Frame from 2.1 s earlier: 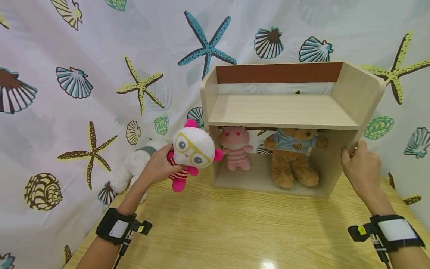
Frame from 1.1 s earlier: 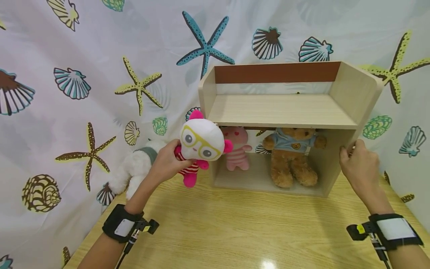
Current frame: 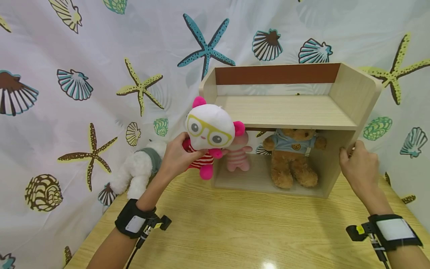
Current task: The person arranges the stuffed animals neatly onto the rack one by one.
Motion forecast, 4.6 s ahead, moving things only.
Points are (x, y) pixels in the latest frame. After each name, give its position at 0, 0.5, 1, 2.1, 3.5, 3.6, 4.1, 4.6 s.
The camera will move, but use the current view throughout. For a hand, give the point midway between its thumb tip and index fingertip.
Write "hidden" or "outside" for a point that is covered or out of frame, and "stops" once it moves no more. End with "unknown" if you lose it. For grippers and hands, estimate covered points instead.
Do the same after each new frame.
pink and white plush panda with yellow glasses: (208, 138) (213, 131) (217, 127) (223, 111) (227, 91) (228, 90) (232, 87) (233, 84)
left hand: (203, 144) (209, 137) (213, 134) (220, 120) (226, 101) (227, 100) (230, 96) (232, 93)

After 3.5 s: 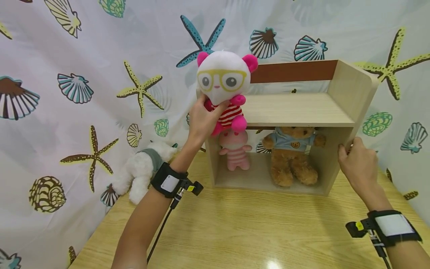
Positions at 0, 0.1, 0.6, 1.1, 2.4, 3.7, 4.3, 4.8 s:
pink and white plush panda with yellow glasses: (224, 90) (225, 90) (229, 86) (230, 83) (233, 78) (236, 76) (235, 75) (232, 73)
left hand: (224, 100) (224, 99) (228, 95) (229, 92) (233, 88) (237, 84) (235, 82) (232, 80)

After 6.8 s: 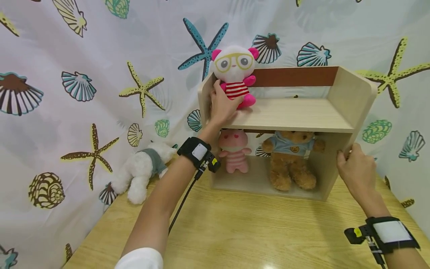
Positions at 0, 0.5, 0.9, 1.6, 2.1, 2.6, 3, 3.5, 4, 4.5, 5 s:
left hand: (232, 89) (230, 95) (229, 97) (228, 104) (222, 110) (220, 113) (217, 114) (211, 116) (205, 116) (200, 120) (195, 127)

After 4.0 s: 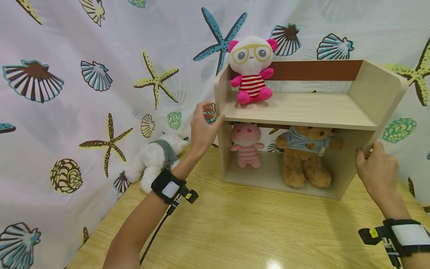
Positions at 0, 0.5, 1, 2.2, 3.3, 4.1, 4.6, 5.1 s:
left hand: (219, 110) (214, 114) (209, 121) (199, 129) (191, 135) (186, 139) (184, 141) (183, 143)

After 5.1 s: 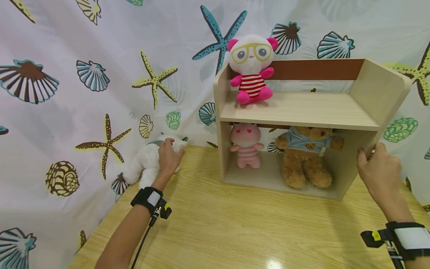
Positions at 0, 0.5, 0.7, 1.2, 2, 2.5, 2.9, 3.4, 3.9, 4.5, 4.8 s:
left hand: (182, 144) (180, 145) (180, 145) (180, 145) (179, 149) (178, 148) (178, 147) (176, 147) (176, 148) (168, 148) (166, 149)

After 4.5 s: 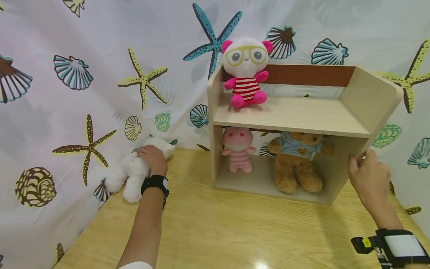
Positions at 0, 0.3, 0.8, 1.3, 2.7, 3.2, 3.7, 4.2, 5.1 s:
white teddy bear in green vest: (140, 161) (139, 162) (139, 161) (144, 158) (152, 152) (155, 150) (158, 147) (161, 143) (168, 137)
left hand: (156, 151) (154, 152) (154, 149) (156, 148) (161, 138) (162, 134) (162, 129) (163, 125) (167, 117)

